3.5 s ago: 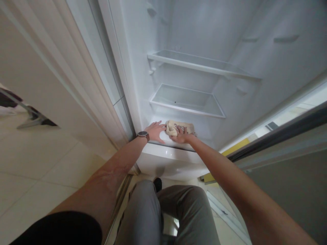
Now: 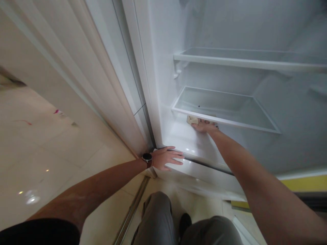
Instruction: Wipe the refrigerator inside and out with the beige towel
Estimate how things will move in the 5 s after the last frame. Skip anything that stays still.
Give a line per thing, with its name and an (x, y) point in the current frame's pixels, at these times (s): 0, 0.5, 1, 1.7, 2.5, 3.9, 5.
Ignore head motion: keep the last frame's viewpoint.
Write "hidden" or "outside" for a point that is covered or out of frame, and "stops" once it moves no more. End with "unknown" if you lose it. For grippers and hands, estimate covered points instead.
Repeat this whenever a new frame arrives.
beige printed towel: hidden hidden (198, 120) (185, 136) (184, 134) hidden (183, 130)

